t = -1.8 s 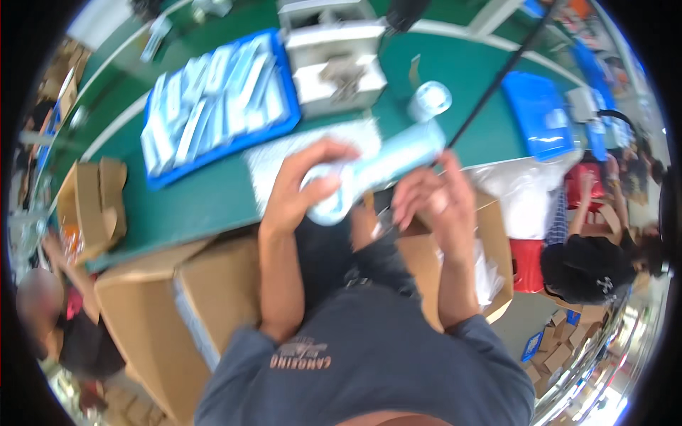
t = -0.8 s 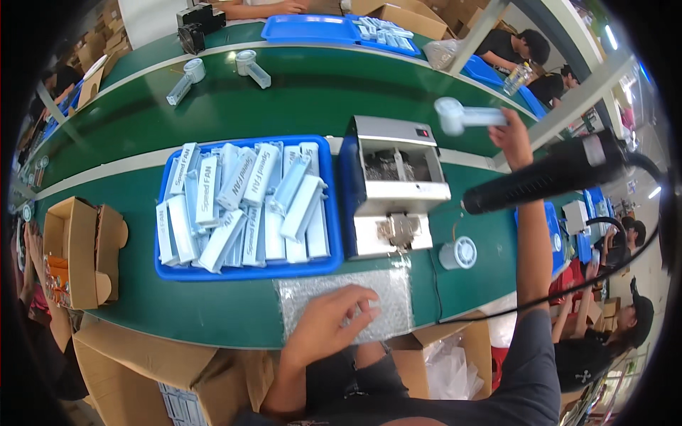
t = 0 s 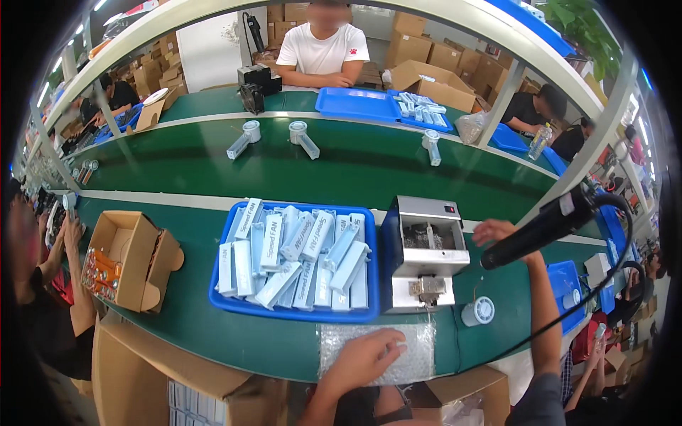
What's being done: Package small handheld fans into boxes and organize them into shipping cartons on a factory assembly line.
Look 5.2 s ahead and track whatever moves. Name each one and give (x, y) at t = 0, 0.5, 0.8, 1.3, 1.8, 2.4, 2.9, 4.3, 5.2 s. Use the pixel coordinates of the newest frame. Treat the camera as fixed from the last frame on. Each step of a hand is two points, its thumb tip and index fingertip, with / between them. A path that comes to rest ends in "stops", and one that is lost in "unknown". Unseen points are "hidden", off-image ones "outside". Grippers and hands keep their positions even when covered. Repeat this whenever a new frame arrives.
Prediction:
round light blue fan head with wire: (478, 312) (465, 318) (593, 270) (443, 401) (411, 349) (412, 350) (415, 353) (423, 357) (424, 374)
light blue Speed FAN handle: (350, 266) (350, 266) (350, 266) (350, 266) (351, 267) (377, 312) (381, 326) (456, 355) (461, 333)
left hand: (403, 350)/(402, 340) (385, 336)/(387, 332) (389, 336)/(390, 333) (362, 278)/(352, 269) (335, 278)/(328, 273) (358, 312)/(361, 302) (366, 319)/(369, 308) (427, 366)/(437, 332) (430, 359)/(433, 334)
right hand: (485, 229)/(476, 232) (462, 321)/(465, 299) (588, 273)/(601, 258) (443, 409)/(445, 378) (398, 353)/(399, 342) (409, 320)/(408, 312) (411, 333)/(414, 322) (441, 346)/(453, 335) (466, 354)/(461, 351)

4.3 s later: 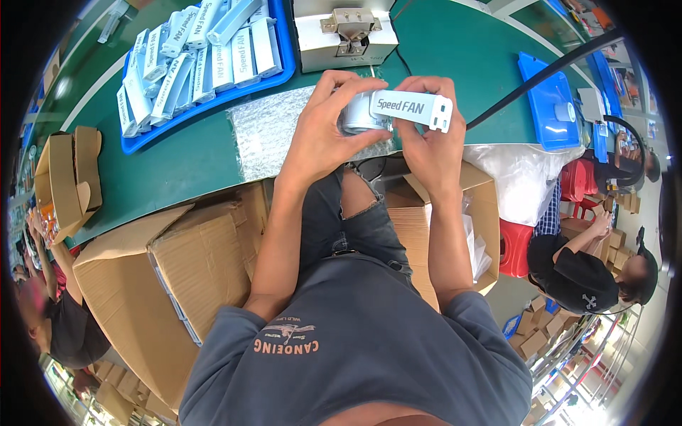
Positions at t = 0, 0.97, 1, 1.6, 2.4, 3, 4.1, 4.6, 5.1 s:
round light blue fan head with wire: (359, 113) (360, 136) (353, 136) (535, 261) outside stops
light blue Speed FAN handle: (411, 109) (409, 70) (415, 79) (564, 167) outside stops
light blue Speed FAN handle: (234, 19) (234, 19) (234, 19) (234, 19) (234, 19) (234, 19) outside outside outside
left hand: (382, 138)/(384, 88) (374, 118)/(375, 87) (370, 117)/(376, 89) (342, 133)/(341, 110) (320, 130)/(317, 120) (216, 28)/(204, 14) outside outside outside
right hand: (395, 110)/(409, 91) (430, 116)/(423, 113) (444, 116)/(434, 102) (559, 125)/(527, 131) outside (451, 30)/(448, 26) (467, 31)/(464, 30) (457, 25)/(455, 21) (473, 34)/(468, 31)

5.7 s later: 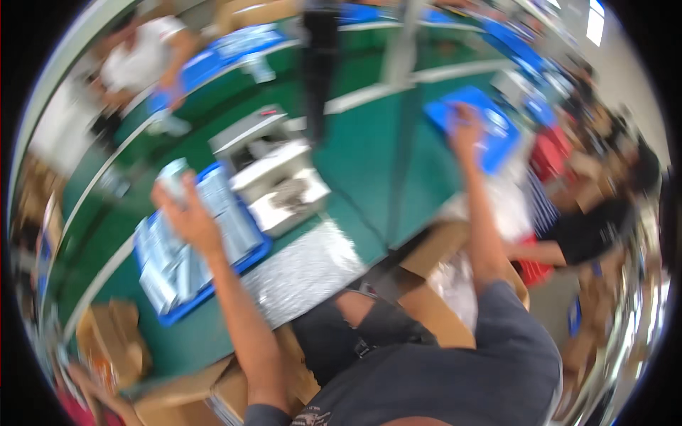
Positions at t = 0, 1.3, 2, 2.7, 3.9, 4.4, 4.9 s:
round light blue fan head with wire: hidden (309, 253) (312, 260) hidden (339, 243) (343, 257) (334, 245)
light blue Speed FAN handle: (174, 181) (268, 246) (263, 240) (281, 256) (324, 205) (371, 220) (366, 220)
left hand: (186, 175)/(173, 172) (290, 240)/(279, 229) (289, 229)/(282, 232) (300, 264)/(282, 235) (315, 232)/(300, 192) (353, 265)/(341, 220) (357, 253)/(326, 218)
right hand: (452, 115)/(450, 105) (307, 265)/(303, 233) (318, 244)/(313, 236) (314, 247)/(305, 240) (353, 227)/(342, 194) (365, 242)/(356, 214) (361, 236)/(349, 214)

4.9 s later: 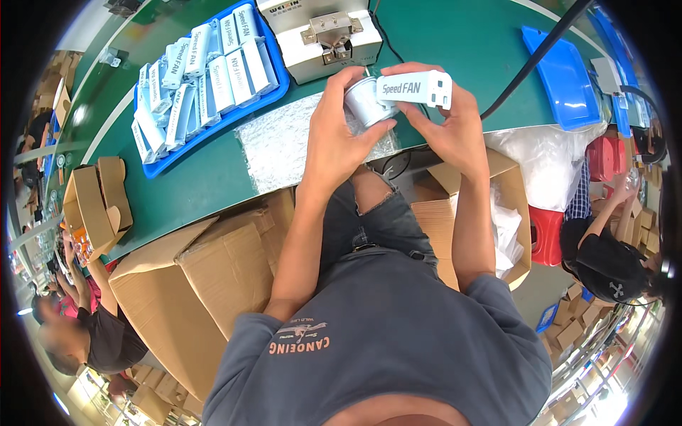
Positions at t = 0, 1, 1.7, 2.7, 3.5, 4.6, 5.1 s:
round light blue fan head with wire: (365, 102) (359, 109) (362, 109) (357, 102) (456, 151) hidden hidden
light blue Speed FAN handle: (413, 89) (390, 86) (390, 84) (375, 60) (497, 61) outside outside
left hand: (389, 125)/(363, 71) (390, 125)/(376, 80) (380, 110)/(369, 79) (390, 113)/(358, 75) (346, 136)/(333, 120) (386, 149)/(383, 137) (429, 247)/(432, 231)
right hand: (402, 105)/(396, 73) (388, 103)/(385, 80) (385, 101)/(390, 89) (406, 109)/(405, 111) (550, 55)/(534, 81) outside outside

